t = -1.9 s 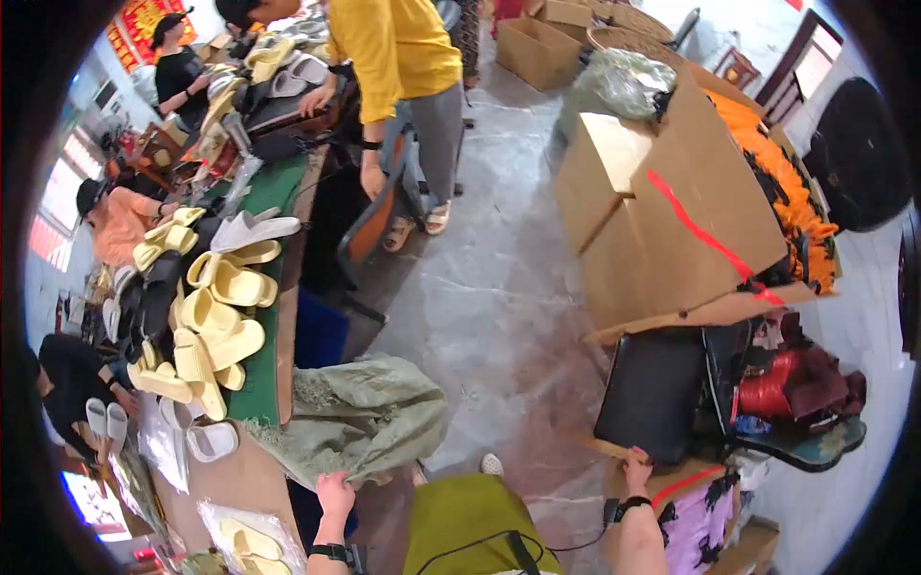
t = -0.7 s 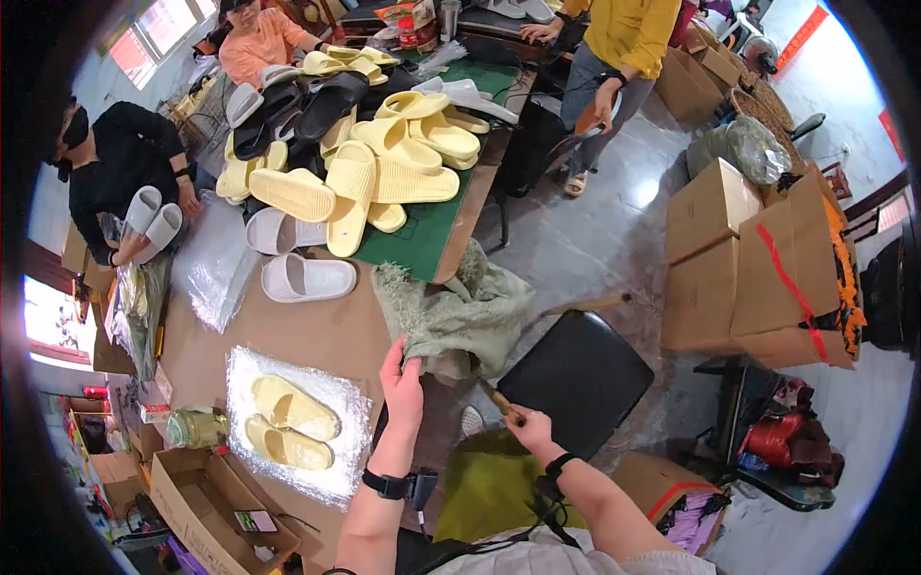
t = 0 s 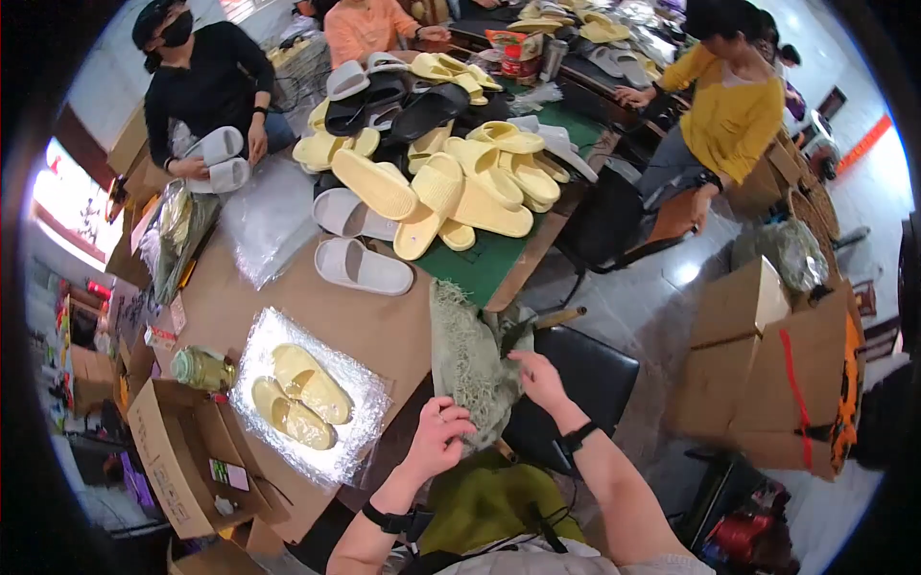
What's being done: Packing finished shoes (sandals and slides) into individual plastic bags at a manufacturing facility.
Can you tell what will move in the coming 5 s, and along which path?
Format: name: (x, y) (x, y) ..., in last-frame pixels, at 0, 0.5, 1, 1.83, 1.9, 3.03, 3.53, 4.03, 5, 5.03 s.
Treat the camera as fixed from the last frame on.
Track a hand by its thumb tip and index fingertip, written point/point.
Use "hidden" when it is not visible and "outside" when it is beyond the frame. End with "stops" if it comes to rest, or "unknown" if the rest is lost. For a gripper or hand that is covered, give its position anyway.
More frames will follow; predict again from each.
green woven sack: (478, 359) (488, 374) (510, 376) (505, 395) (504, 393) (518, 361) (515, 358) (534, 357) (465, 439) (465, 439)
chair with red back and black seat: hidden (355, 542) (355, 542) (355, 542) (355, 542) (355, 542) (355, 542) (355, 542) outside outside
left hand: (455, 436)/(470, 427) (457, 453)/(456, 439) (503, 464)/(509, 442) (501, 513)/(493, 505) (501, 512)/(494, 500) (492, 462)/(484, 448) (513, 452)/(495, 452) (560, 415)/(541, 415) outside/(417, 566) outside/(418, 569)
right hand: (524, 375)/(514, 362) (554, 420)/(544, 393) (600, 404)/(573, 400) (595, 387)/(602, 374) (602, 380)/(606, 367) (603, 333)/(622, 334) (581, 324)/(575, 317) (631, 306)/(625, 300) (438, 389)/(431, 388) (427, 395)/(421, 394)

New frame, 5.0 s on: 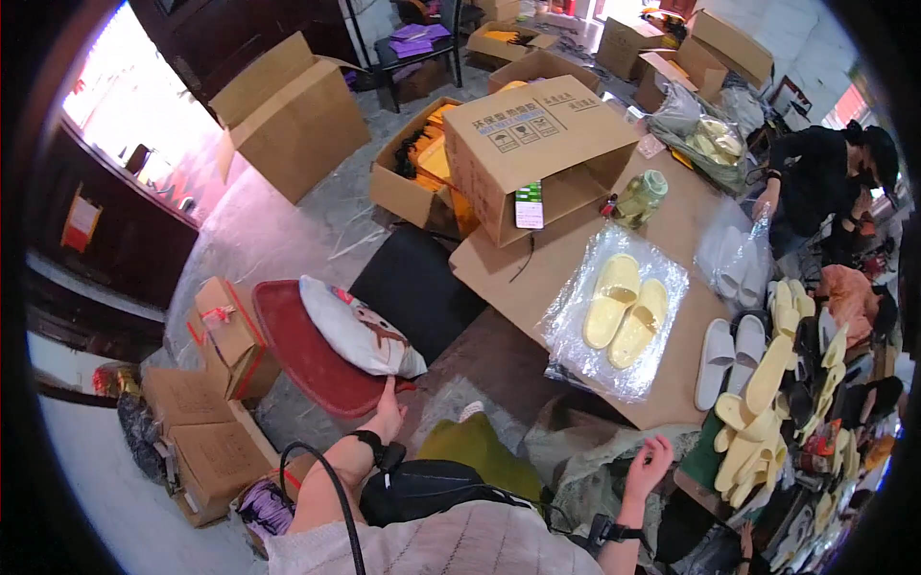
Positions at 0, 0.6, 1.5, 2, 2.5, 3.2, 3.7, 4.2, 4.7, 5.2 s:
chair with red back and black seat: (371, 322) (382, 341) (427, 441) (439, 416) (439, 416) (439, 416) hidden hidden hidden hidden
white cartoon cushion: (360, 331) (360, 331) (473, 423) (415, 448) (397, 446) (365, 414) hidden hidden hidden hidden
left hand: (390, 375)/(398, 386) (400, 409)/(401, 408) (448, 514)/(454, 519) (456, 474)/(436, 455) (415, 457)/(398, 444) (405, 428)/(386, 414) (394, 359)/(386, 348) (405, 325)/(395, 320) (506, 343)/(512, 333) (479, 323)/(485, 311)
right hand: (647, 447)/(649, 443) (635, 343)/(630, 339) (500, 449)/(506, 416) (509, 452)/(496, 444) (625, 431)/(618, 419) (652, 452)/(642, 452) (593, 424)/(582, 421) (577, 418)/(581, 410) (550, 434)/(544, 439) (530, 446)/(524, 439)

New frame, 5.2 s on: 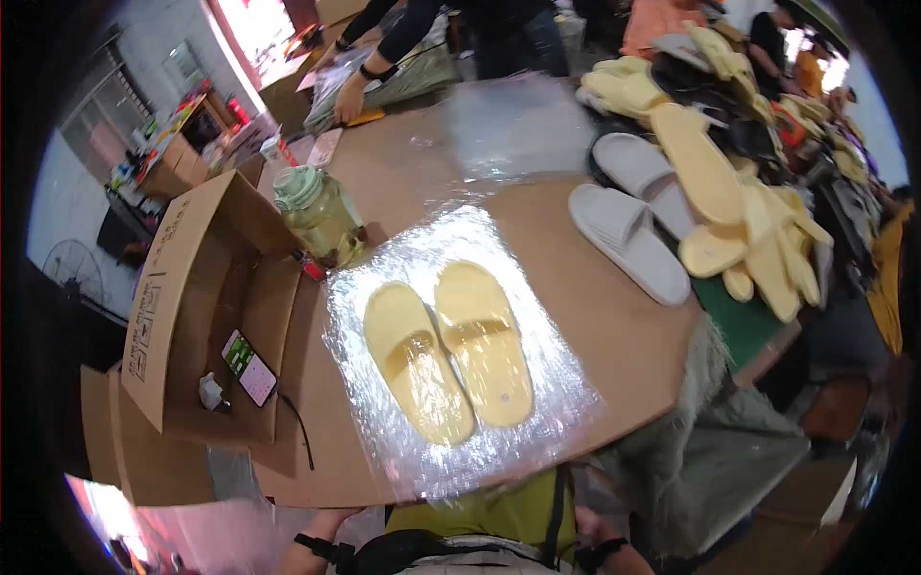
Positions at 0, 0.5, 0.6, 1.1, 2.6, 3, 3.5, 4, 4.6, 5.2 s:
bagged pair of yellow slides: (449, 352) (449, 352) (449, 352) (449, 352) (503, 362) (504, 361) (636, 430) (676, 424) hidden hidden
left hand: (376, 492)/(370, 473) (370, 520)/(366, 506) (387, 516)/(383, 504) (398, 463)/(384, 430) (480, 453)/(459, 397) (481, 448)/(457, 394) (488, 454)/(452, 393) unknown
right hand: (566, 510)/(554, 508) (583, 492)/(574, 484) (587, 490)/(583, 481) (582, 383)/(599, 364) (487, 356)/(528, 344) (503, 340)/(517, 339) (650, 418)/(650, 418) (699, 422)/(688, 414) (618, 281)/(636, 256) (667, 346)/(686, 305)

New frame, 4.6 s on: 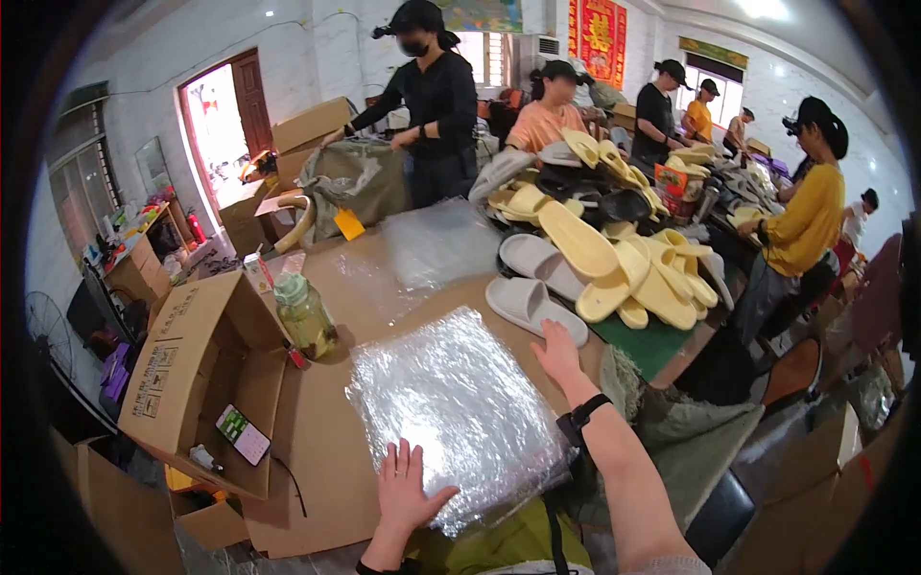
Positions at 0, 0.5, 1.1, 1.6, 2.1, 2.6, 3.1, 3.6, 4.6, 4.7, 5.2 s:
pair of light grey slides: (540, 289) (540, 289) (540, 289) (530, 304) (499, 294) (489, 396) (482, 429) (580, 427) (507, 448) (525, 446) (573, 448)
clear plastic bag: (458, 417) (458, 417) (458, 417) (458, 417) (458, 417) (458, 417) (458, 417) (458, 417) (458, 417) (458, 417) (439, 428)
left hand: (455, 490)/(414, 449) (451, 490)/(412, 445) (458, 503)/(422, 455) (456, 495)/(418, 453) (456, 502)/(421, 460) (458, 492)/(421, 450) (457, 484)/(417, 442) (445, 487)/(414, 443) (405, 465)/(398, 435) (398, 457)/(390, 428) (449, 481)/(441, 455)
right hand: (532, 345)/(541, 324) (562, 362)/(566, 331) (639, 78)/(651, 80) (540, 330)/(548, 311) (513, 284)/(512, 275) (505, 364)/(509, 342) (484, 417)/(494, 405) (592, 414)/(594, 402) (501, 438)/(509, 428) (526, 438)/(532, 428) (584, 435)/(594, 427)

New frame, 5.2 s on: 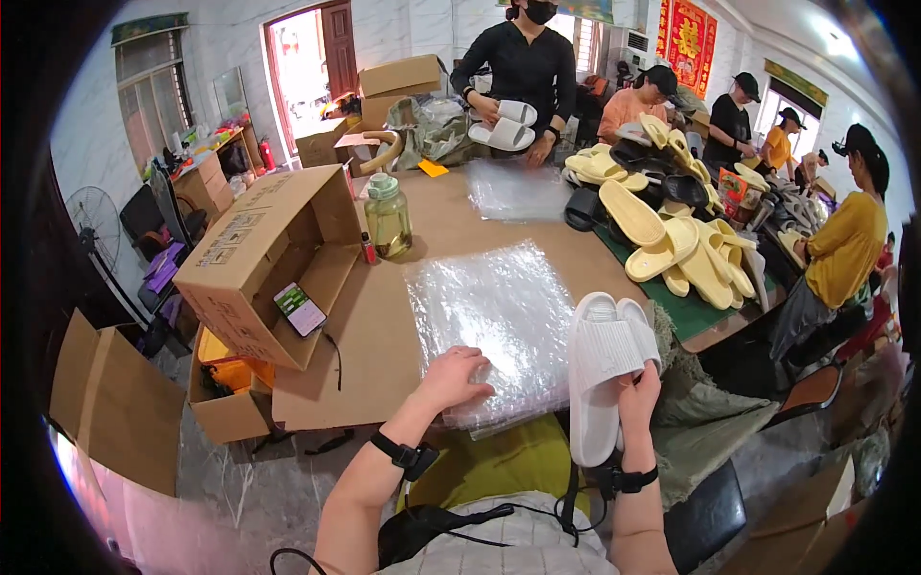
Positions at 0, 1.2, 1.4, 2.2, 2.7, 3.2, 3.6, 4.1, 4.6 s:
pair of light grey slides: (610, 371) (552, 421) (543, 396) (522, 345) (510, 336) (559, 349) (675, 403) hidden hidden
clear plastic bag: (492, 333) (495, 326) (507, 327) (509, 343) (505, 334) (557, 349) (668, 400) hidden hidden
left hand: (489, 385)/(487, 361) (499, 364)/(508, 345) (515, 378)/(531, 360) (472, 367)/(465, 335) (469, 374)/(458, 337) (465, 370)/(450, 332) (478, 371)/(461, 331) (472, 376)/(454, 334) (476, 391)/(453, 349)
right hand: (621, 366)/(631, 363) (555, 418)/(566, 405) (540, 382)/(552, 373) (524, 420)/(526, 406) (505, 330)/(522, 331) (584, 348)/(586, 346) (693, 414)/(686, 406) (662, 358)/(668, 356) (646, 270)/(659, 276)

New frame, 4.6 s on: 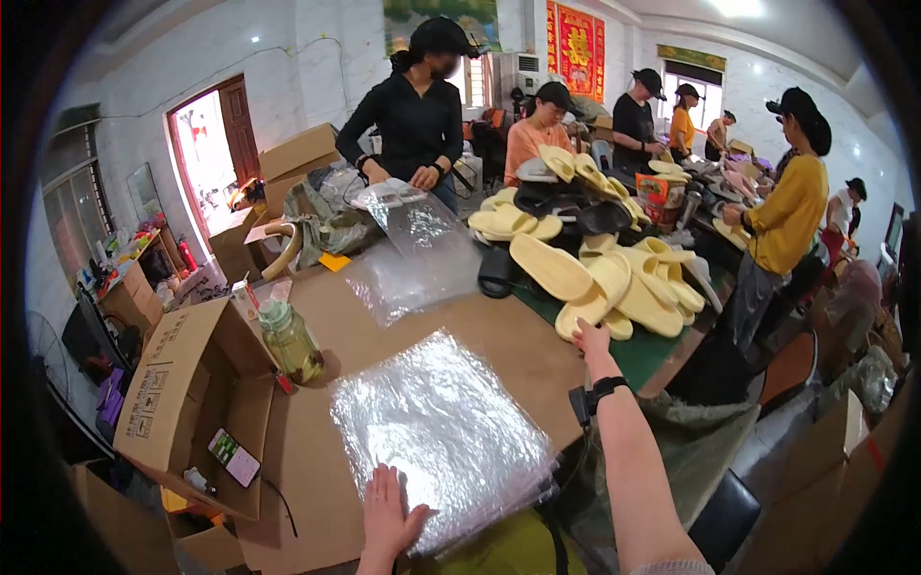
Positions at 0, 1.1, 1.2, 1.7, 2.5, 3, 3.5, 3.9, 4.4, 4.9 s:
yellow slide: (593, 295) (454, 406) (454, 406) (454, 399) (420, 471) (508, 421) stops
yellow slide: (550, 267) (494, 365) (508, 370) (504, 367) (452, 434) (551, 400) (554, 404) stops
right hand: (575, 319)/(591, 318) (516, 361)/(521, 351) (527, 379)/(537, 368) (464, 389)/(494, 362) (433, 448)/(450, 445) (525, 405)/(543, 406) (523, 406)/(540, 408) stops

